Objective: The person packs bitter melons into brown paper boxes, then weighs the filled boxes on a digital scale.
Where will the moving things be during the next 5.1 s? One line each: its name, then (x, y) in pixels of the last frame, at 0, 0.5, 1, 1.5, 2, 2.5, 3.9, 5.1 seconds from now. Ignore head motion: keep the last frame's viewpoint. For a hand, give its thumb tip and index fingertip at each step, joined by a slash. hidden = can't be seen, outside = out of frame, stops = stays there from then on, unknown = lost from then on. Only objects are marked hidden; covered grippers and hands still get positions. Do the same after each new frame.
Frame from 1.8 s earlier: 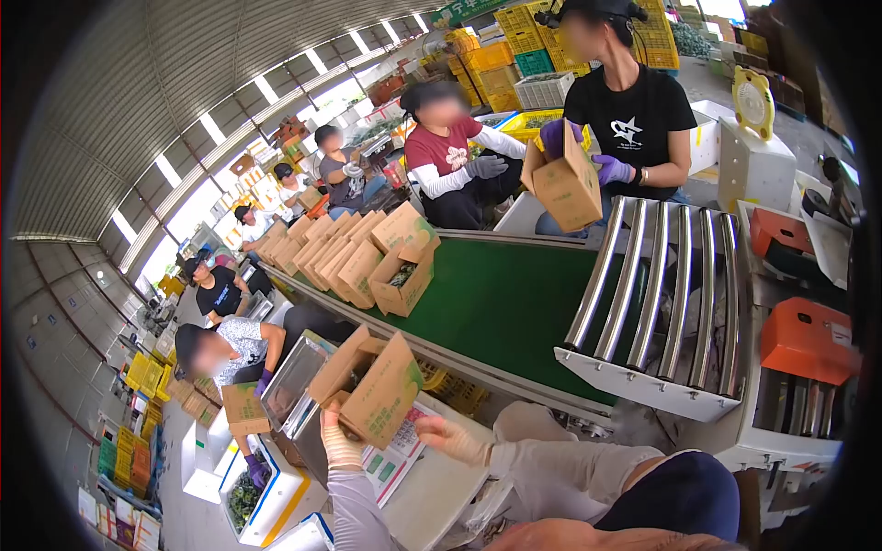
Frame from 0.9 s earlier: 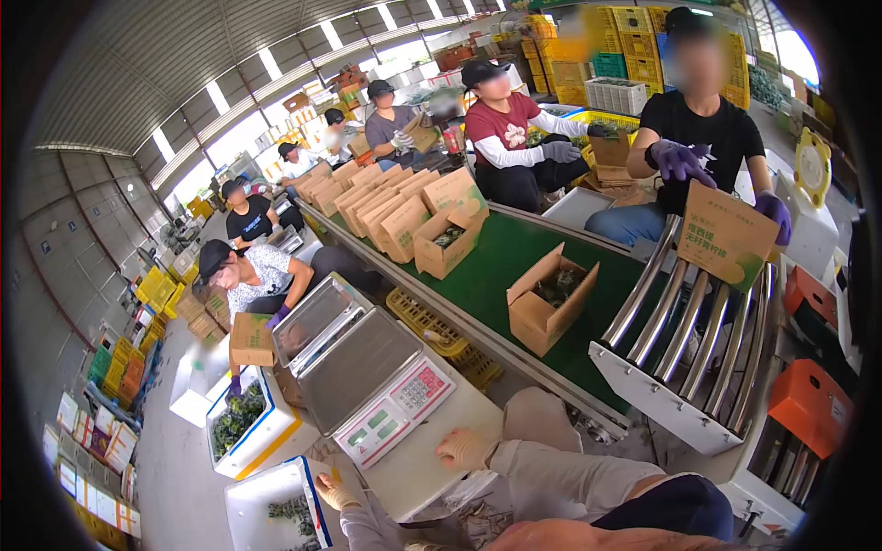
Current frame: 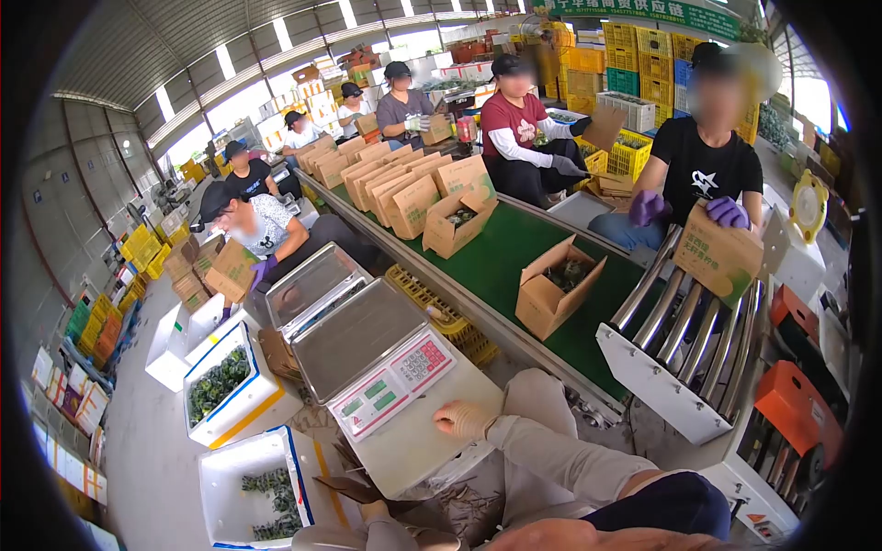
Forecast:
brown paper box: (347, 488) (313, 448) (373, 479) (371, 463) (358, 452) (366, 458) (368, 493) (418, 471)
left hand: (366, 491)/(363, 486) (303, 495)/(289, 470) (351, 484)/(359, 479) (330, 471)/(319, 443) (361, 481)/(324, 441) (324, 440)/(322, 450) outside (354, 484)/(329, 461)
right hand: (439, 426)/(436, 420) (433, 423)/(427, 403) (403, 450)/(379, 425) (416, 460)/(411, 438) (396, 477)/(378, 462) (385, 451)/(376, 412) (392, 492)/(374, 453) (447, 482)/(439, 452)

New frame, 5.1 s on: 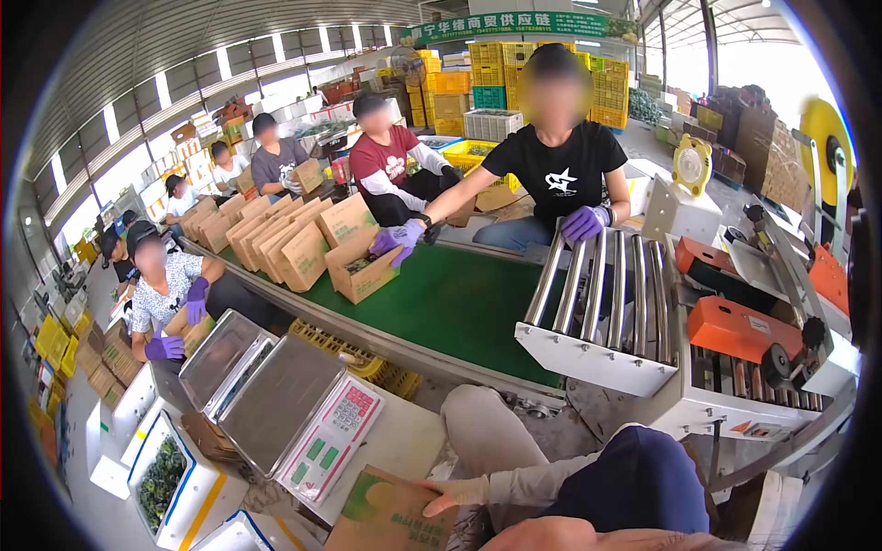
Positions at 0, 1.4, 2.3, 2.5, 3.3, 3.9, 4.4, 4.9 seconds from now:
brown paper box: (393, 515) (394, 535) (394, 537) (392, 539) (378, 529) (368, 468) (372, 482) (370, 476)
handful of wrapped bitter melons: hidden hidden (378, 542) (371, 543) (355, 536) (364, 511) (372, 490) (376, 483)
left hand: (338, 547)/(303, 533) outside outside outside (359, 529)/(321, 509) (383, 489)/(353, 472) (356, 492)/(347, 481) (364, 492)/(353, 470)
right hand: (426, 515)/(404, 490) (434, 510)/(420, 532) (433, 502)/(416, 520) (430, 504)/(413, 522) (407, 485)/(395, 512) (393, 493)/(384, 483) (393, 483)/(384, 479) (390, 478)/(385, 475)

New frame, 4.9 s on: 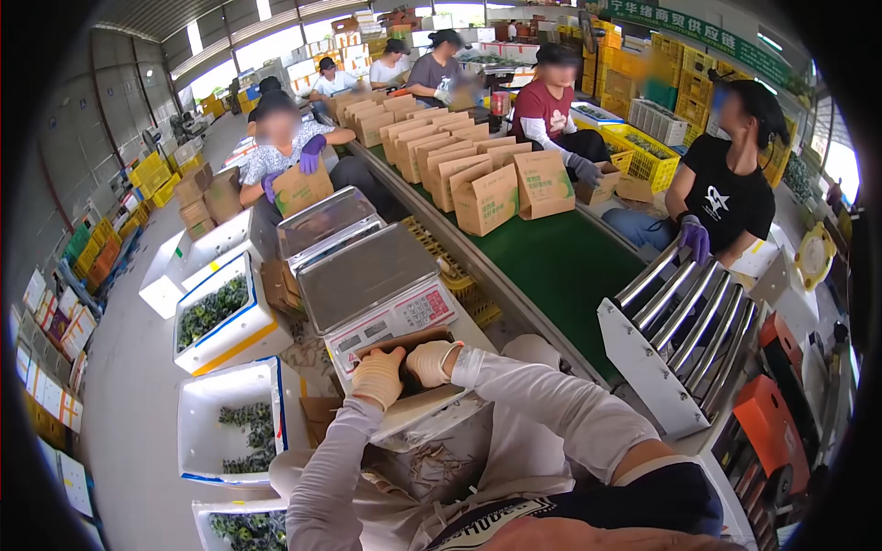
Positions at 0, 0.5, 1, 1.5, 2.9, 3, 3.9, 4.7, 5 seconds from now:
brown paper box: (411, 369) (407, 378) (404, 379) (415, 391) (414, 368) (423, 369) (324, 273) (187, 315) (266, 290)
handful of wrapped bitter melons: (412, 377) (408, 380) (394, 393) (406, 398) (403, 380) (418, 377) (343, 269) stops
left hand: (397, 380)/(399, 357) (397, 373)/(395, 360) (220, 511)/(200, 502) (335, 407)/(334, 396) (369, 371)/(383, 365) (373, 371)/(386, 367) (282, 306)/(296, 298) (279, 319)/(293, 313) (278, 320)/(293, 313)
right hand: (426, 379)/(424, 375) (430, 384)/(426, 378) (422, 382)/(420, 378) (440, 423)/(423, 382) (408, 398)/(398, 379) (432, 404)/(415, 393) (336, 292)/(321, 278) (200, 394)/(185, 372) (211, 372)/(196, 361)

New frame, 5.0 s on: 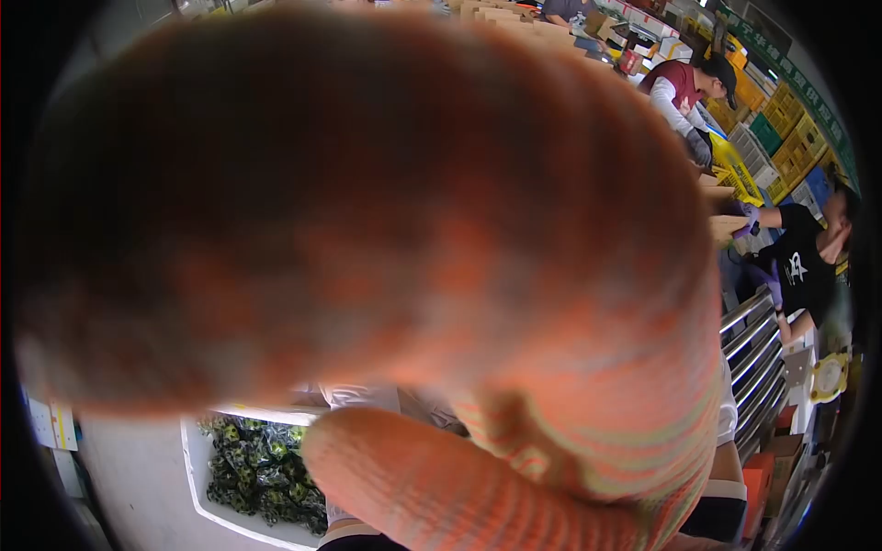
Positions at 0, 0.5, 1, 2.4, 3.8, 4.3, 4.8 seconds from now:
brown paper box: (453, 172) (471, 165) (466, 168) (474, 172) stops
left hand: (374, 206)/(385, 198) (363, 200)/(374, 195) (354, 200)/(367, 195) (358, 276)/(389, 251) unknown
right hand: (311, 318)/(286, 296) (506, 131)/(494, 114) (488, 167)/(479, 147) (480, 352)/(458, 326) unknown

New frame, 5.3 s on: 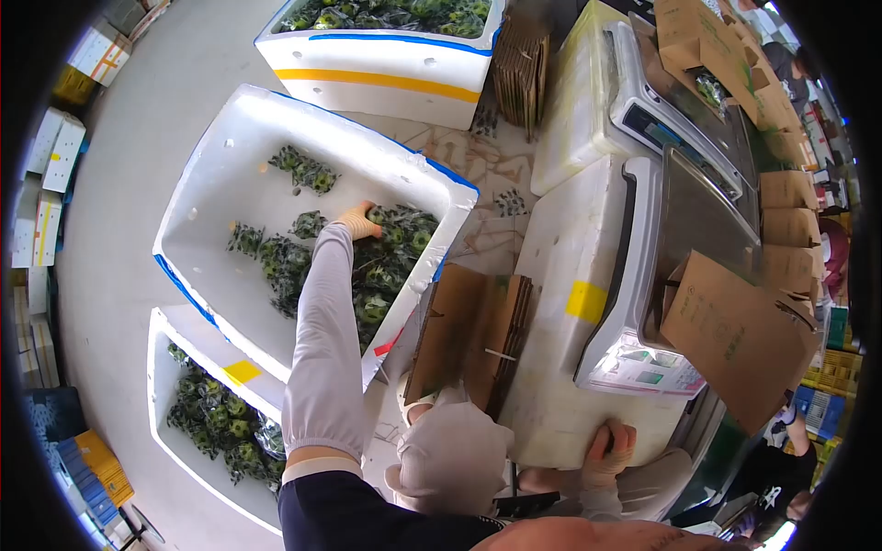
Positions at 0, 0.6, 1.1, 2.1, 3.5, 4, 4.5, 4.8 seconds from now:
brown paper box: (737, 335) (737, 335) (737, 335) (737, 335) (738, 312) (774, 396) (752, 438) (754, 421)
plastic-wrapped green bitter melon: hidden (375, 239) hidden (766, 369) hidden hidden hidden hidden
handful of wrapped bitter melons: (764, 331) (764, 331) (764, 331) (764, 331) hidden (785, 382) (762, 443) hidden
left hand: (375, 227)/(367, 194) (380, 252)/(371, 216) unknown
right hand: (607, 430)/(610, 422) (611, 441)/(620, 439) (615, 454)/(623, 453) (681, 439)/(693, 427) (785, 315)/(781, 294) (764, 441)/(784, 416) (624, 494)/(634, 481) (612, 477)/(618, 464)

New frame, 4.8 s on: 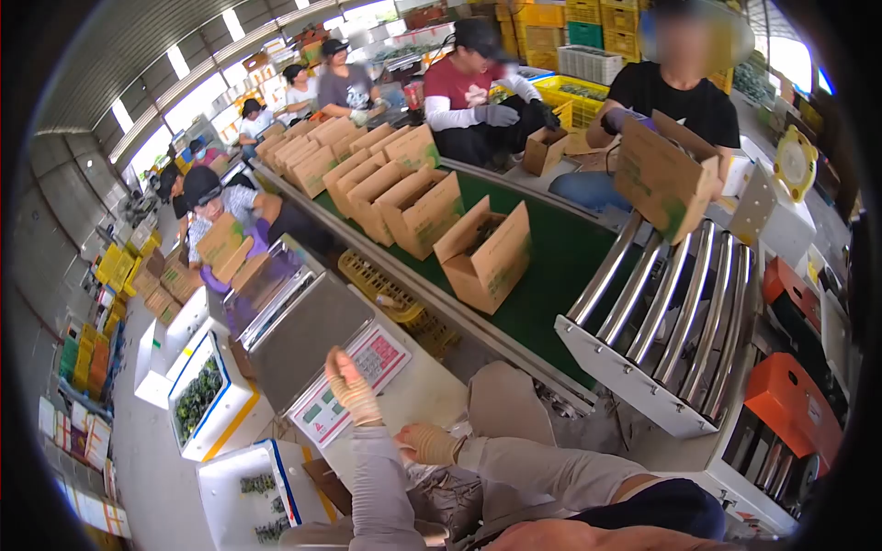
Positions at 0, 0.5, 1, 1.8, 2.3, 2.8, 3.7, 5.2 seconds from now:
brown paper box: hidden (339, 480) (263, 463) (315, 470) (306, 465) (306, 467) (312, 492) (395, 524)
left hand: (343, 358)/(338, 350) (333, 498)/(332, 505) (271, 509)/(263, 501) (283, 472)/(289, 463) (282, 464)/(245, 439) (302, 462)/(286, 449) outside outside
right hand: (405, 452)/(397, 443) (391, 450)/(385, 442) (390, 450)/(381, 437) (356, 467)/(324, 446) (339, 495)/(309, 470) (332, 458)/(312, 439) (345, 486)/(293, 456) (411, 509)/(400, 510)

